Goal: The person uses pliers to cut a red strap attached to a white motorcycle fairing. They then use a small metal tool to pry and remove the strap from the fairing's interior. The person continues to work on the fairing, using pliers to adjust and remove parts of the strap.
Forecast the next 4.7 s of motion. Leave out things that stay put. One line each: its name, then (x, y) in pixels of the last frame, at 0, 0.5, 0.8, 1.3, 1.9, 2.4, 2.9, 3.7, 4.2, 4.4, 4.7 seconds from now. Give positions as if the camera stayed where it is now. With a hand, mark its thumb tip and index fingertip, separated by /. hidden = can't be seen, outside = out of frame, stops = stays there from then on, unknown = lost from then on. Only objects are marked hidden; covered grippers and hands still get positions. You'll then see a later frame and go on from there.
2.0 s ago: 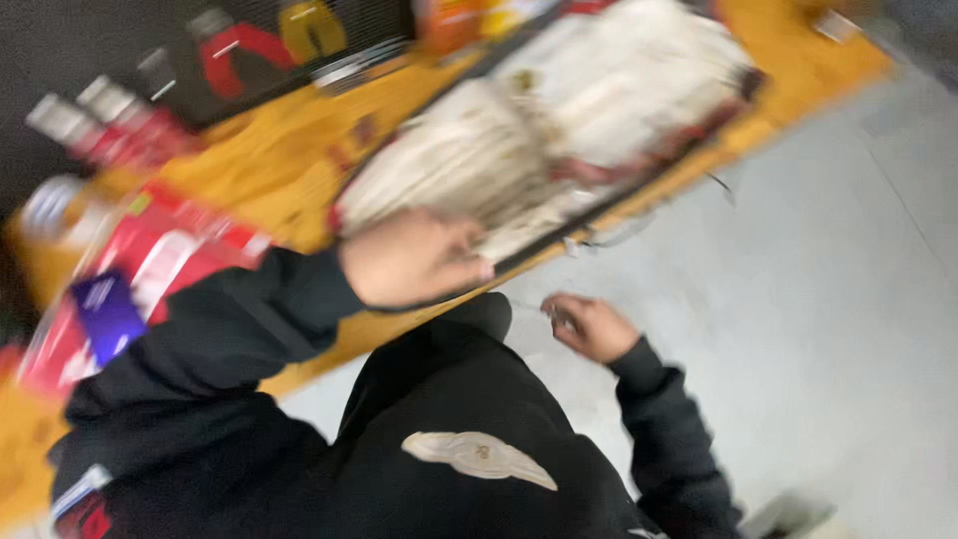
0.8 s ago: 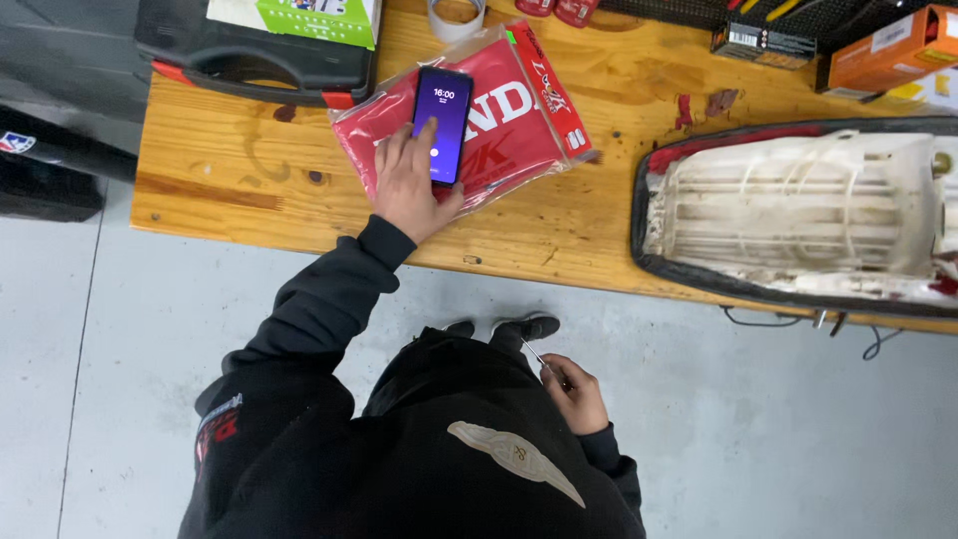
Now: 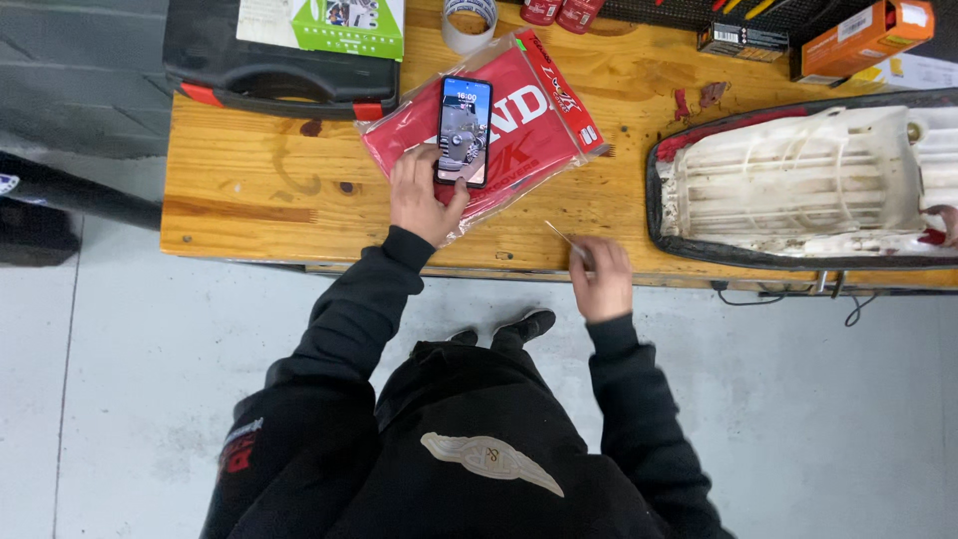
silver slip-joint pliers: (829, 281) (829, 281) (829, 281) (829, 281) (829, 281) (829, 281) (843, 284) outside outside (952, 287) (939, 307)
small screwdriver with clear handle: (573, 246) (581, 204) (581, 204) (581, 204) (581, 204) hidden hidden hidden hidden hidden hidden
left hand: (459, 185)/(443, 154) (456, 180)/(448, 168) (485, 188)/(476, 197) (577, 206)/(585, 195) (764, 263)/(768, 257) (948, 249)/(947, 243) (955, 258)/(955, 252) outside outside/(954, 264) outside/(955, 264) outside/(953, 256)
right hand: (576, 254)/(577, 242) (565, 249)/(582, 227) (602, 348)/(602, 341) (649, 377)/(641, 369) (753, 348)/(756, 350) (801, 271)/(821, 272) (817, 270)/(829, 281) (946, 341)/(951, 335) (870, 303)/(904, 309) (897, 317)/(880, 330) (916, 328)/(874, 328)

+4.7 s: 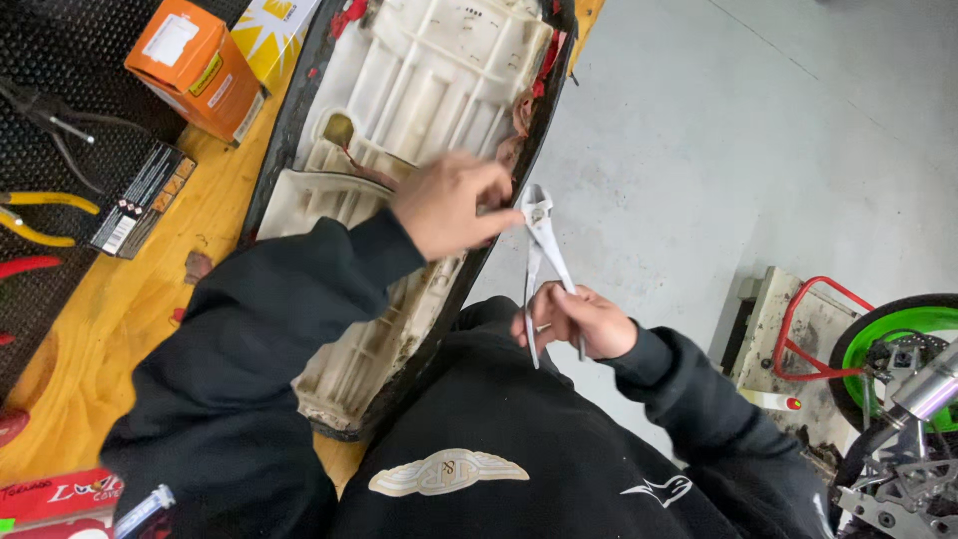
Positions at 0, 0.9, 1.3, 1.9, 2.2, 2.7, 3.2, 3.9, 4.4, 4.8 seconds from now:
silver slip-joint pliers: (546, 255) (556, 248) (553, 243) (554, 245) (563, 253) (556, 253) (557, 246) (552, 240) (554, 247) (544, 226)
torn red strap: (510, 150) (530, 157) (534, 154) (535, 167) (515, 230) (505, 236) (505, 235) (509, 236) (513, 234) (491, 229)
left hand: (512, 214)/(502, 202) (538, 239)/(526, 188) (535, 232)/(528, 184) (534, 237)/(529, 189) (525, 236)/(524, 182) (525, 229)/(523, 187) (526, 217)/(526, 189) (528, 213)/(530, 190) (518, 229)/(536, 172) (513, 179)/(515, 174)
right hand: (556, 285)/(536, 322) (576, 283)/(534, 298) (576, 269)/(572, 298) (558, 278)/(547, 301) (566, 290)/(551, 298) (563, 291)/(546, 309) (577, 284)/(525, 283) (558, 275)/(550, 289) (558, 290)/(546, 294) (553, 279)/(543, 287)

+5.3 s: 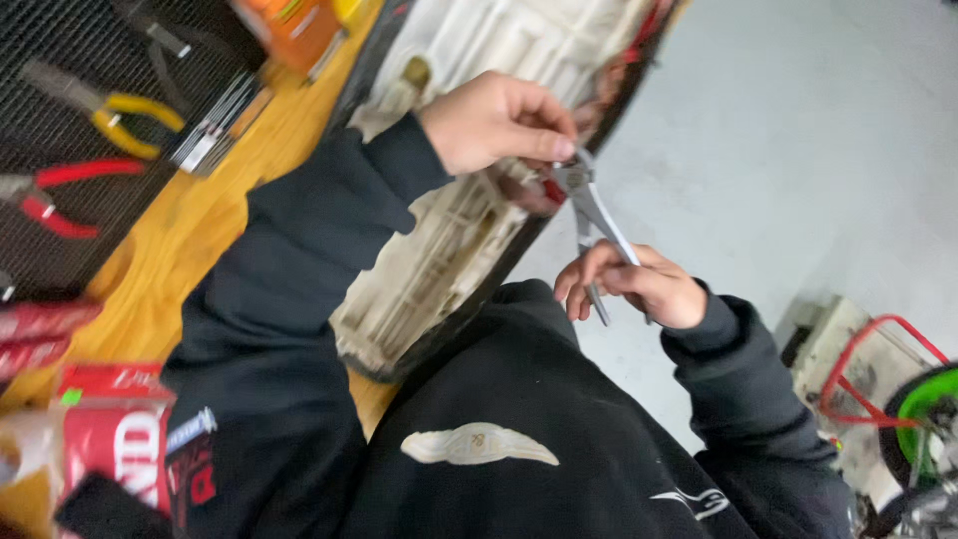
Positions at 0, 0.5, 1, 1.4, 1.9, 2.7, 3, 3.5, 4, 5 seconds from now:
motorcycle seat with white plastic underside: (472, 157) (472, 157) (472, 157) (460, 143) (476, 148) (488, 170) (482, 170) (472, 173) (435, 163) (446, 167)
silver slip-joint pliers: (594, 217) (531, 269) (605, 223) (609, 237) (612, 243) (611, 265) (614, 257) (617, 253) (585, 191) (590, 181)
left hand: (568, 151)/(572, 141) (361, 119)/(360, 134) (293, 154)/(257, 190) (350, 122)/(351, 97) (383, 153)/(356, 92) (420, 185)/(385, 93) (419, 189)/(365, 98) (416, 109)/(413, 71) (368, 105)/(358, 59) (459, 10)/outside
right hand: (602, 282)/(584, 287) (566, 317)/(534, 338) (623, 263)/(601, 282) (631, 271)/(591, 281) (630, 271)/(614, 290) (623, 311)/(608, 261) (618, 286)/(619, 247) (609, 281)/(626, 246) (605, 210)/(609, 190) (605, 198)/(615, 198)

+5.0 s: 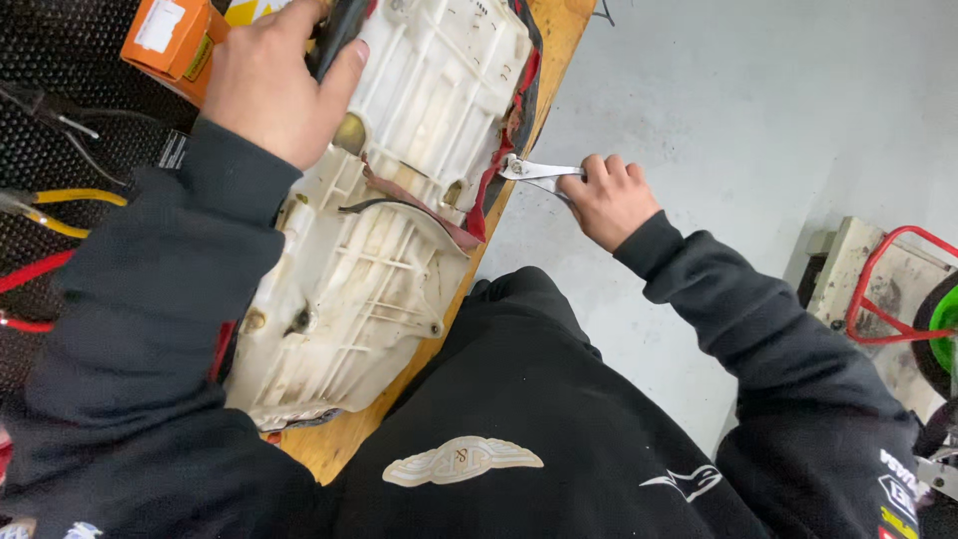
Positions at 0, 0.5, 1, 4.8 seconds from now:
motorcycle seat with white plastic underside: (392, 198) (389, 193) (374, 187) hidden
silver slip-joint pliers: (546, 174) (547, 177) (553, 173) (537, 205)
torn red strap: (477, 213) (476, 211) (499, 172) (488, 200)
left hand: (354, 48)/(337, 19) (351, 44)/(301, 54) (327, 47)/(275, 67) unknown
right hand: (565, 187)/(575, 185) (561, 201)/(575, 204) (560, 193)/(583, 206) (539, 233)/(561, 250)

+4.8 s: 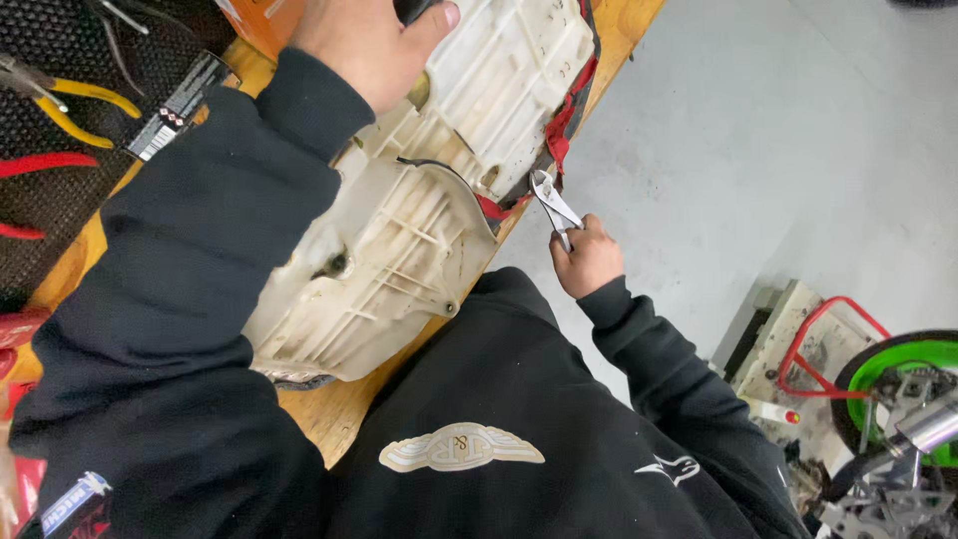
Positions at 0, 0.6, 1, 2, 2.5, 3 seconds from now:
silver slip-joint pliers: (557, 210) (577, 209) (557, 195) (556, 172) (581, 194) (583, 174)
torn red strap: (527, 192) (556, 169) (553, 182) (553, 182) (544, 185) (540, 190)
right hand: (555, 236)/(572, 256) (567, 239)/(574, 258) (544, 224)/(569, 247) (548, 209)/(549, 234) (598, 220)/(603, 208) (619, 188)/(615, 179)

